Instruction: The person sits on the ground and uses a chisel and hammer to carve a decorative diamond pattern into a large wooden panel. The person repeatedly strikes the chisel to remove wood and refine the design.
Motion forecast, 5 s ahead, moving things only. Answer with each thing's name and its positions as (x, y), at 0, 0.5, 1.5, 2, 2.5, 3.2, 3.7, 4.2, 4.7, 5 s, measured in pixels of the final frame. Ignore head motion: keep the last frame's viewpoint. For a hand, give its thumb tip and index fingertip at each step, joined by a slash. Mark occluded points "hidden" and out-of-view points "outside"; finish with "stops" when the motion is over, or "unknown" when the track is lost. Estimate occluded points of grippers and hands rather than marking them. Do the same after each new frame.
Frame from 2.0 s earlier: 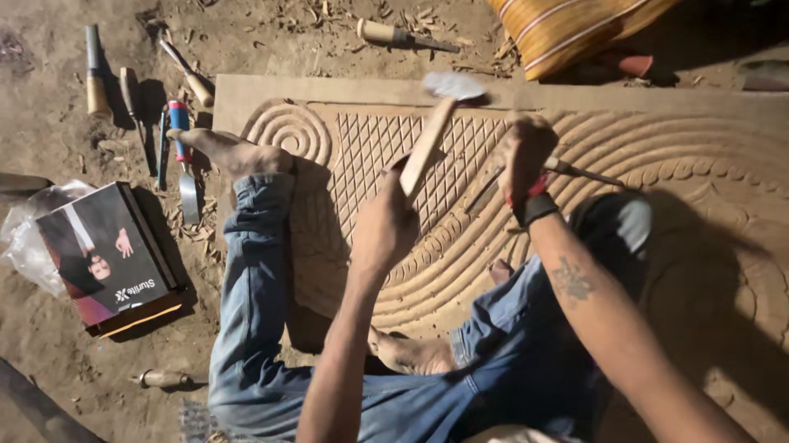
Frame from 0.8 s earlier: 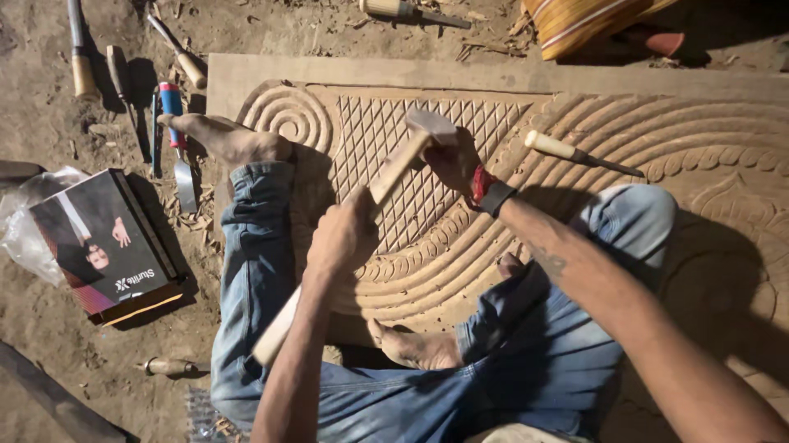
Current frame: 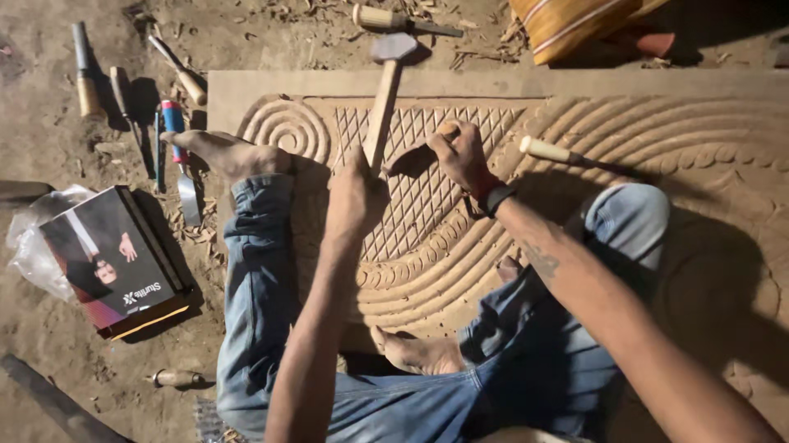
wooden-handled hammer: (372, 154) (388, 221) (339, 273) (321, 185) (309, 163) (323, 134) (367, 133) (396, 162) (412, 128) (427, 141)
narrow wooden-handled carving chisel: (457, 153) (499, 146) (442, 145) (426, 153) (443, 150) (453, 138) (464, 139) (479, 144) (488, 146) (494, 146)
left hand: (373, 177)/(371, 168) (398, 254)/(387, 242) (358, 299)/(348, 287) (341, 207)/(336, 195) (338, 183)/(333, 178) (345, 159)/(347, 154) (375, 155)/(374, 146) (407, 162)/(398, 154) (437, 155)/(406, 143) (428, 162)/(425, 155)
right hand: (433, 142)/(441, 151) (484, 103)/(499, 126) (411, 140)/(423, 147) (407, 152)/(419, 156) (417, 144)/(429, 149) (433, 131)/(442, 139) (444, 124)/(454, 132) (464, 122)/(469, 113) (476, 122)/(477, 128) (481, 126)/(489, 143)

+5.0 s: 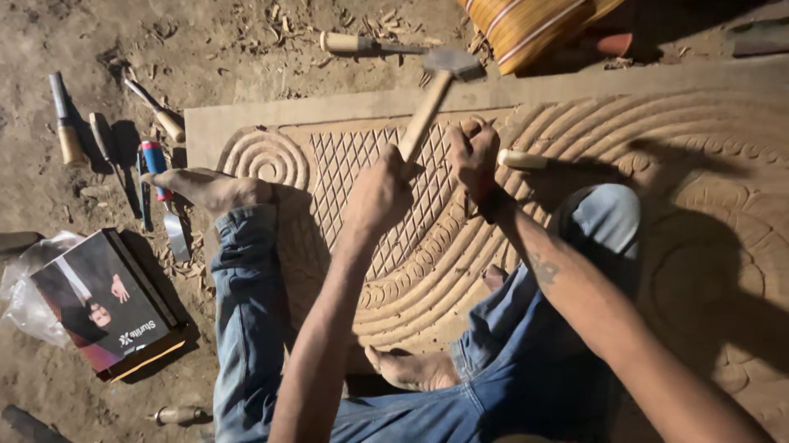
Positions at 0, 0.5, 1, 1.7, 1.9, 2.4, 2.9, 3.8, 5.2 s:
wooden-handled hammer: (401, 158) (377, 221) (385, 332) (352, 228) (319, 202) (347, 198) (364, 201) (392, 333) (318, 195)
narrow wooden-handled carving chisel: (470, 154) (470, 156) (437, 157) (420, 168) (422, 162) (428, 163) (474, 156) (446, 139) (421, 156)
left hand: (403, 178)/(400, 171) (392, 248)/(382, 229) (399, 359)/(384, 350) (353, 241)/(345, 229) (339, 221)/(328, 210) (350, 212)/(349, 197) (374, 226)/(367, 216) (401, 354)/(384, 347) (340, 212)/(335, 198)
right hand: (455, 135)/(464, 152) (456, 116)/(469, 131) (406, 147)/(426, 160) (397, 162)/(408, 164) (396, 158)/(411, 165) (404, 156)/(410, 158) (459, 118)/(464, 129) (416, 126)/(435, 134) (395, 152)/(408, 153)

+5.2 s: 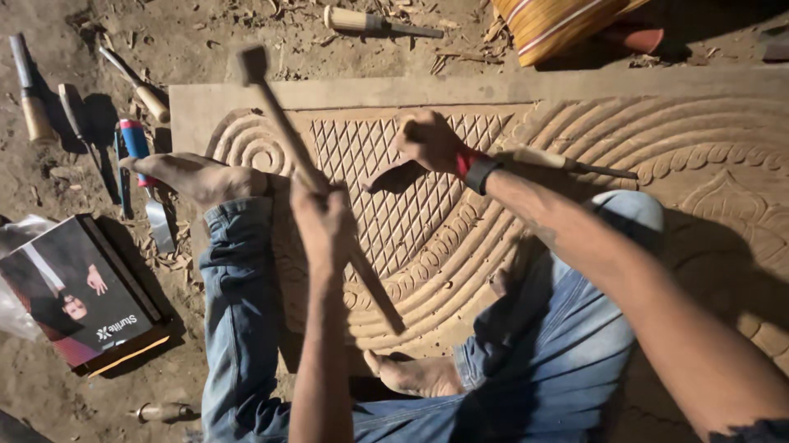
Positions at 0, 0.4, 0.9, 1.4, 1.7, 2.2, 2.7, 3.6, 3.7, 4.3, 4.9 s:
wooden-handled hammer: (318, 185) (325, 176) (365, 187) (336, 138) (360, 130) (373, 126) (394, 157) (408, 171) (396, 190) (396, 322) (377, 308)
narrow wooden-handled carving chisel: (425, 144) (431, 141) (437, 140) (457, 132) (464, 133) (473, 134) (482, 144) (485, 157) (488, 168) (468, 133) (453, 134)
left hand: (341, 203)/(337, 188) (345, 191)/(340, 181) (360, 186)/(357, 178) (358, 161)/(352, 154) (369, 154)/(366, 148) (383, 145)/(372, 134) (433, 171)/(401, 160) (405, 192)/(406, 177) (394, 213)/(390, 197) (400, 349)/(386, 334) (396, 321)/(375, 301)
right hand: (398, 139)/(412, 140) (408, 131)/(417, 133) (419, 131)/(418, 121) (434, 120)/(444, 130) (441, 121)/(450, 128) (448, 119)/(455, 122) (461, 118)/(467, 126) (467, 120)/(476, 138) (472, 116)/(484, 136) (438, 115)/(454, 129) (421, 123)/(442, 134)

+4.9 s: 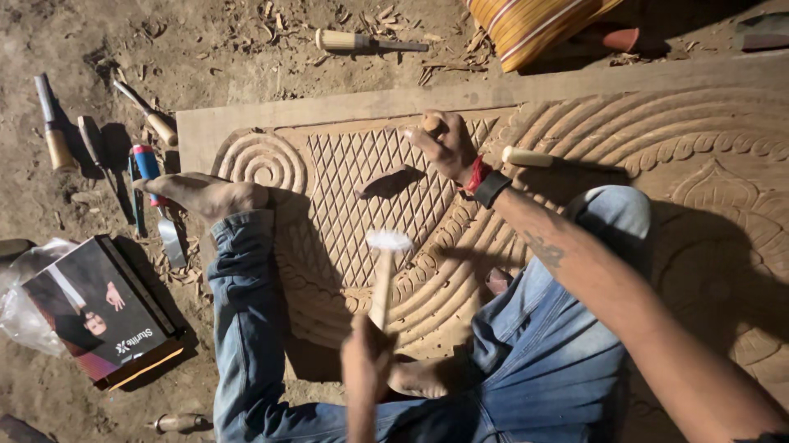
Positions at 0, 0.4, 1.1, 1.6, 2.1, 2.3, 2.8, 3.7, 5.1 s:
wooden-handled hammer: (377, 315) (355, 199) (359, 197) (342, 168) (381, 259) (403, 330) (406, 340) (372, 316) (326, 219)
narrow wooden-handled carving chisel: (443, 141) (434, 149) (430, 155) (437, 147) (481, 129) (467, 135) (464, 134) (428, 144) (408, 157)
left hand: (396, 328)/(375, 308) (349, 207)/(347, 190) (345, 198)/(346, 189) (353, 189)/(353, 182) (387, 276)/(376, 267) (407, 354)/(391, 334) (413, 368)/(392, 348) (395, 327)/(380, 323) (353, 227)/(343, 218)
right hand: (411, 133)/(433, 142) (410, 141)/(410, 134) (411, 144)/(414, 147) (415, 136)/(420, 137) (457, 107)/(478, 119) (436, 121)/(460, 133) (434, 120)/(457, 131) (394, 146)/(408, 148) (391, 160)/(402, 161)

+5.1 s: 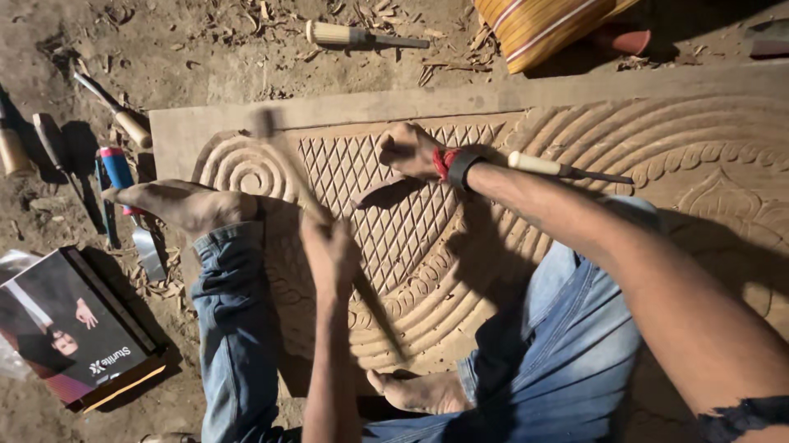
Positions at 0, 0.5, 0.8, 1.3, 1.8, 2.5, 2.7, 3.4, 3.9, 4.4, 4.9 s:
wooden-handled hammer: (320, 221) (341, 210) (361, 212) (301, 188) (347, 167) (346, 144) (381, 169) (406, 163) (423, 145) (409, 173) (401, 347)
narrow wooden-handled carving chisel: (404, 155) (418, 145) (424, 145) (425, 141) (441, 130) (467, 139) (472, 143) (493, 142) (491, 140) (497, 159) (471, 132)
left hand: (350, 230)/(338, 220) (349, 224)/(340, 204) (358, 216)/(352, 201) (333, 204)/(326, 195) (359, 191)/(353, 180) (389, 170)/(362, 152) (386, 177)/(377, 164) (425, 185)/(395, 171) (416, 172)/(419, 148) (404, 200)/(400, 178) (410, 373)/(392, 357)
right hand: (387, 158)/(398, 159) (397, 147)/(399, 143) (399, 137)/(406, 133) (403, 136)/(415, 138) (425, 114)/(423, 116) (444, 125)/(456, 132) (446, 129)/(462, 138) (469, 118)/(476, 122) (475, 115)/(488, 132) (503, 95)/(503, 103) (437, 113)/(461, 129)

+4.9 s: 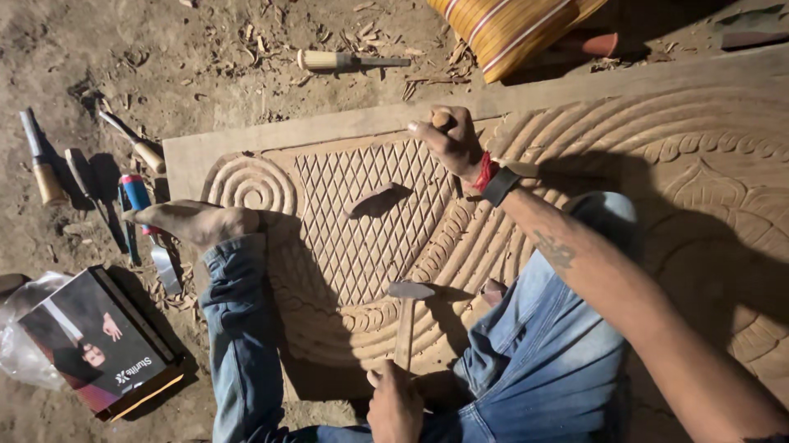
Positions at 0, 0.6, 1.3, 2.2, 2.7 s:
wooden-handled hammer: (402, 354) (372, 322) (355, 200) (343, 174) (375, 177)
narrow wooden-handled carving chisel: (449, 139) (417, 150) (422, 153) (427, 145) (455, 151)
left hand: (411, 380)/(393, 365) (391, 333)/(374, 328) (345, 208)/(341, 197) (351, 191)/(348, 190) (408, 201)/(374, 194)
right hand: (414, 124)/(439, 137) (393, 147)/(408, 148) (398, 143)/(391, 131) (407, 140)/(420, 143) (430, 133)/(436, 134)

